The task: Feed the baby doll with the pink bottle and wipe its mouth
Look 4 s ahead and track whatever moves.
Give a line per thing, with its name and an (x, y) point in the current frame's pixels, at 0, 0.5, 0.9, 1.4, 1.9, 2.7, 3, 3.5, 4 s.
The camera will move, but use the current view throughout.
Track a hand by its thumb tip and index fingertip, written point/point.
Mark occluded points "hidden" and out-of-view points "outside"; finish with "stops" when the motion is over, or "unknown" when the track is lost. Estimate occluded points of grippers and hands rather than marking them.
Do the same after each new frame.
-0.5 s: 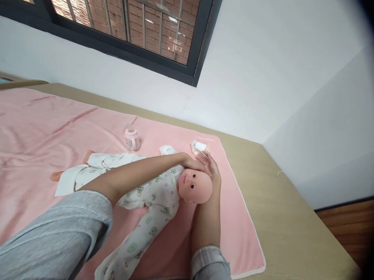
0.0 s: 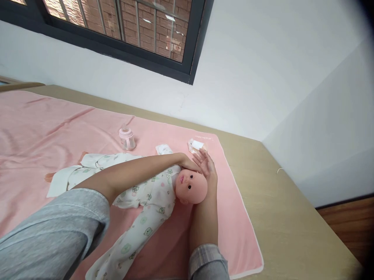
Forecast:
white wipe: (198, 145) (205, 145) (208, 158) (192, 178) (177, 172) (173, 175) (177, 186) (178, 188) (179, 183)
right hand: (205, 152)/(202, 150) (221, 153)/(213, 149) (227, 157)/(218, 155) (200, 174)/(203, 168) (180, 163)/(183, 152) (194, 151)/(193, 139) (210, 153)/(208, 148) (201, 156)/(200, 155) (201, 156)/(200, 155)

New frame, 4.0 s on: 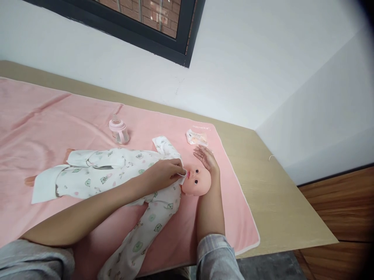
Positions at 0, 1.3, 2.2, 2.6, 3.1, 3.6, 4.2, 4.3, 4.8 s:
white wipe: (182, 177) (184, 166) (186, 172) (185, 171) (184, 172) (185, 173) (184, 171) stops
left hand: (177, 174)/(184, 177) (174, 165)/(184, 171) (175, 170)/(188, 175) (175, 168)/(187, 173) (176, 171)/(186, 176) (181, 177)/(182, 178) (181, 173)/(182, 173) (181, 172)/(182, 172) (181, 170)/(181, 171)

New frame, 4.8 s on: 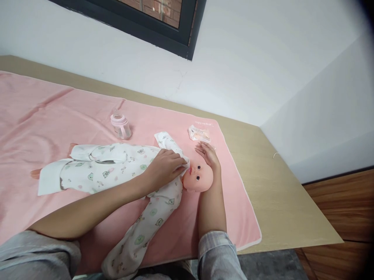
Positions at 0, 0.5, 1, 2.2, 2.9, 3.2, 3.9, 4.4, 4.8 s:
white wipe: (185, 166) (186, 163) (190, 167) (152, 136) (168, 146) (206, 144) (199, 132) stops
left hand: (183, 166)/(183, 167) (183, 164)/(186, 165) (185, 169)/(192, 172) (146, 139)/(155, 145) (114, 125)/(127, 120) (97, 110)/(103, 105) (113, 114)/(108, 106) (117, 132)/(119, 117) (118, 131)/(118, 119)
right hand: (201, 144)/(201, 142) (201, 144)/(201, 143) (201, 144)/(201, 143) (179, 148)/(172, 150) (177, 146)/(175, 145) (211, 144)/(211, 140) (208, 136)/(210, 130) (210, 148)/(216, 142) (208, 151)/(216, 143)

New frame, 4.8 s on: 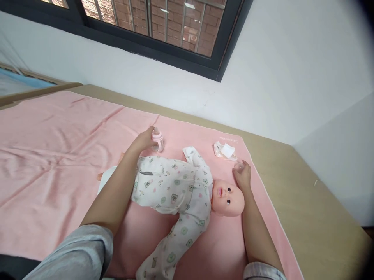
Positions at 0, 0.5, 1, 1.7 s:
pink baby bottle: (158, 140) (177, 137) (205, 162) (213, 164)
left hand: (157, 144)/(157, 134) (179, 143)/(179, 125) (205, 172)/(210, 144) (211, 177)/(217, 151)
right hand: (235, 169)/(243, 161) (237, 162)/(247, 157) (229, 169)/(243, 146) (216, 174)/(240, 149)

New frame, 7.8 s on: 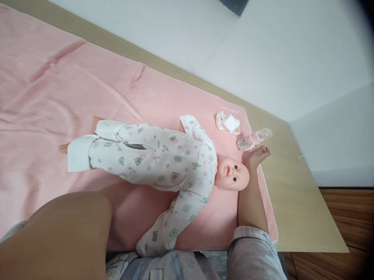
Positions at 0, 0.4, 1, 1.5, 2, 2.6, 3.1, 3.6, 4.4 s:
pink baby bottle: (250, 141) (250, 141) (249, 139) (257, 133) (245, 140) (222, 142) (206, 122) (153, 94) (144, 102)
clear bottle cap: (264, 135) (264, 135) (262, 136) (276, 129) (280, 136) (249, 141) (291, 138) (244, 145) (242, 144)
right hand: (264, 147)/(265, 147) (267, 144)/(278, 142) (250, 138)/(269, 135) (263, 132)/(282, 124) (256, 152)/(285, 122) (229, 156)/(256, 126) (282, 140)/(306, 121) (239, 142)/(248, 138) (241, 141)/(249, 138)

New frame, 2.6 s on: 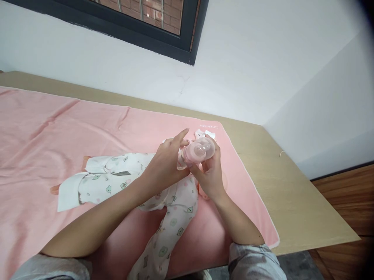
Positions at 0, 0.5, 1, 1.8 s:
pink baby bottle: (190, 154) (177, 141) (135, 129) (129, 136)
clear bottle cap: (203, 149) (231, 140) (225, 153) (224, 153)
left hand: (192, 166)/(190, 130) (174, 151)/(181, 133) (136, 135)/(133, 118) (133, 140)/(126, 130)
right hand: (188, 162)/(206, 137) (221, 143)/(237, 127) (219, 152)/(227, 147) (221, 151)/(229, 147)

